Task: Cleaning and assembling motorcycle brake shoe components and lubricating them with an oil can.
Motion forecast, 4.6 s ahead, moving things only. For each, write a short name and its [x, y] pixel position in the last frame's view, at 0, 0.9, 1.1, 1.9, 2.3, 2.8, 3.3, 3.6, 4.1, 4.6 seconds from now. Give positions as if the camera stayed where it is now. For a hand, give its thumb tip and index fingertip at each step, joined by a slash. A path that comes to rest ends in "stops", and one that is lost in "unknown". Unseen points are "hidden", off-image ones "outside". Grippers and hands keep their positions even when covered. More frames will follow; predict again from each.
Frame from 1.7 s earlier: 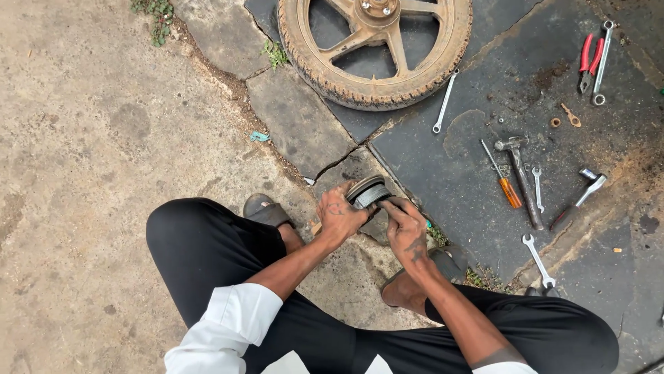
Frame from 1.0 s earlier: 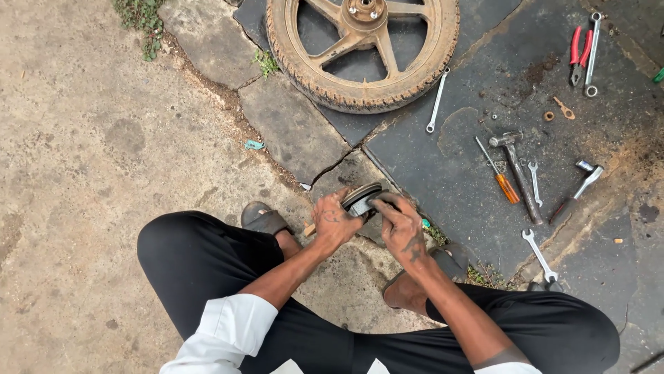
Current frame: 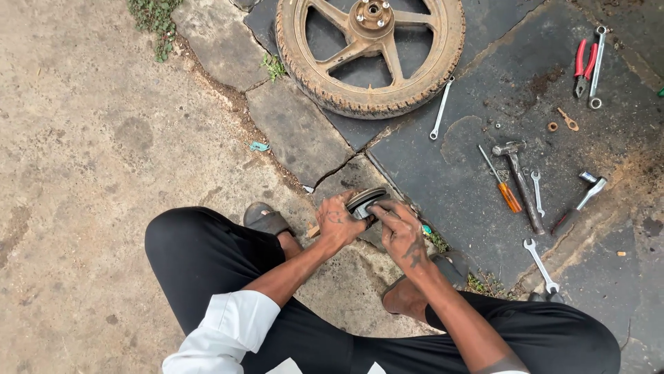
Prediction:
round brake panel with brake shoes: [365, 204] [372, 202] [367, 199] [390, 209] [391, 224] [394, 214] [374, 207] [373, 207] [369, 205] [368, 206]
small dark piece of sandpaper: [378, 206] [388, 197] [376, 204] [429, 195] [423, 193] [448, 190] [391, 200] [399, 199] [392, 199] [392, 200]
left hand: [372, 215]/[364, 188] [369, 214]/[371, 190] [372, 213]/[365, 189] [391, 217]/[380, 196] [395, 226]/[380, 216] [384, 231]/[380, 205] [371, 221]/[367, 198] [370, 222]/[367, 198] [366, 220]/[364, 198] [367, 221]/[363, 200]
right hand: [392, 218]/[375, 203] [391, 217]/[374, 206] [391, 218]/[374, 208] [421, 202]/[419, 184] [419, 202]/[417, 192] [445, 197]/[445, 185] [399, 209]/[392, 197] [406, 219]/[386, 205] [402, 216]/[388, 201] [403, 213]/[388, 201]

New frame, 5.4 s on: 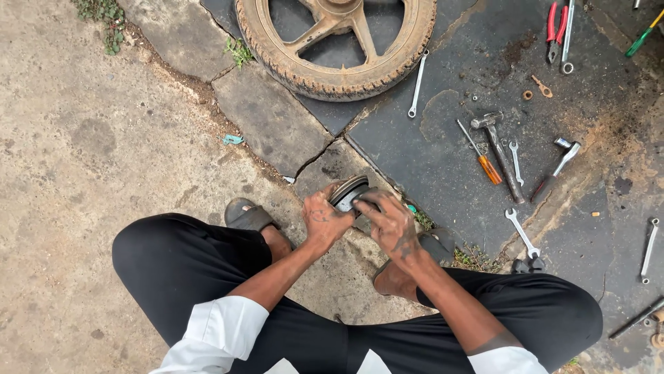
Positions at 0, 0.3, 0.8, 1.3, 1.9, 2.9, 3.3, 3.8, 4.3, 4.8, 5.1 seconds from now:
round brake panel with brake shoes: [350, 194] [351, 191] [351, 190] [348, 189] [351, 194] [349, 198] [352, 190] [377, 197] [378, 200] [366, 217] [366, 225]
left hand: [353, 203]/[347, 178] [352, 200]/[345, 178] [352, 202]/[347, 181] [351, 204]/[346, 183] [351, 210]/[344, 186] [355, 206]/[347, 187] [356, 202]/[346, 181] [382, 210]/[374, 183] [361, 185]/[358, 178] [357, 185]/[380, 203] [368, 189]/[383, 215]
right hand: [382, 202]/[361, 193] [379, 209]/[355, 200] [377, 207]/[358, 199] [372, 212]/[353, 201] [383, 202]/[364, 191] [381, 205]/[369, 188] [378, 202]/[369, 186] [392, 189]/[386, 185] [393, 190]/[391, 188] [380, 194]/[377, 187] [377, 199]/[374, 192]

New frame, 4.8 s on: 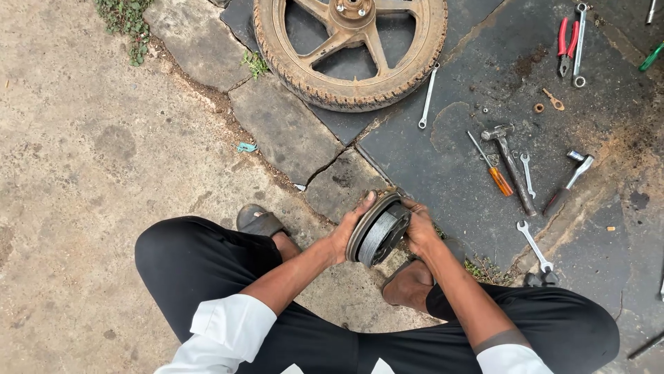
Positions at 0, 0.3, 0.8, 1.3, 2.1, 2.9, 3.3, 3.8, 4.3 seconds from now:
round brake panel with brake shoes: [378, 230] [377, 238] [371, 239] [353, 211] [358, 215] [360, 212] [355, 213] [355, 207] [356, 214]
small dark piece of sandpaper: hidden hidden [408, 195] [372, 200] [370, 204] [371, 205] [364, 201] [363, 212] [366, 203]
left hand: [369, 197]/[392, 216] [380, 202]/[394, 228] [380, 205]/[388, 233] [347, 173]/[359, 199] [361, 187]/[352, 192] [359, 180]/[361, 187] [344, 177]/[355, 190] [348, 175]/[355, 186] [357, 180]/[357, 186]
right hand: [391, 207]/[389, 200] [389, 213]/[386, 206] [402, 202]/[398, 193] [375, 213]/[376, 206] [370, 214]/[370, 198] [375, 220]/[370, 201] [366, 223]/[362, 206] [367, 223]/[363, 208] [373, 219]/[367, 201]

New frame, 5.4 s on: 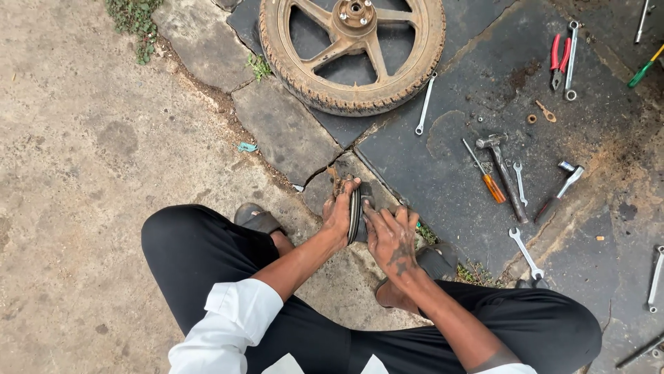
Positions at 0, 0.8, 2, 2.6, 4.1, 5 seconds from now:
round brake panel with brake shoes: [357, 212] [355, 209] [356, 212] [358, 210] [359, 205] [385, 198]
small dark piece of sandpaper: [367, 197] [371, 192] [366, 203] [370, 199] [382, 207] [393, 203]
left hand: [352, 178]/[364, 192] [351, 180]/[357, 191] [358, 180]/[366, 196] [359, 180]/[360, 193] [344, 164]/[377, 196] [389, 246]/[368, 187]
right hand: [369, 219]/[367, 201] [370, 209]/[370, 196] [366, 219]/[364, 203] [375, 217]/[372, 199] [371, 213]/[375, 203] [431, 201]/[396, 200]

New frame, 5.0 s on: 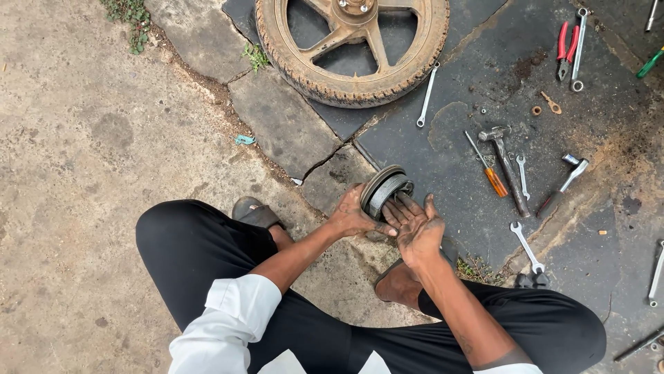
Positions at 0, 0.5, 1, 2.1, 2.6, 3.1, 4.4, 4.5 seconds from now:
round brake panel with brake shoes: [386, 193] [380, 196] [378, 206] [371, 203] [371, 209] [376, 201] stops
small dark piece of sandpaper: [394, 198] [400, 196] [417, 184] [393, 187] [376, 209] hidden [384, 192] [393, 192]
left hand: [390, 242]/[369, 182] [382, 223]/[376, 192] [369, 219]/[360, 190] [372, 212]/[361, 197] [371, 218]/[354, 196] [370, 221]/[363, 208] [371, 208]/[357, 195] [369, 212]/[358, 192]
right hand: [433, 196]/[397, 195] [407, 200]/[396, 192] [412, 188]/[417, 178] [399, 205]/[386, 190] [387, 227]/[364, 210] [385, 200]/[372, 190] [399, 210]/[381, 195] [400, 213]/[382, 195]

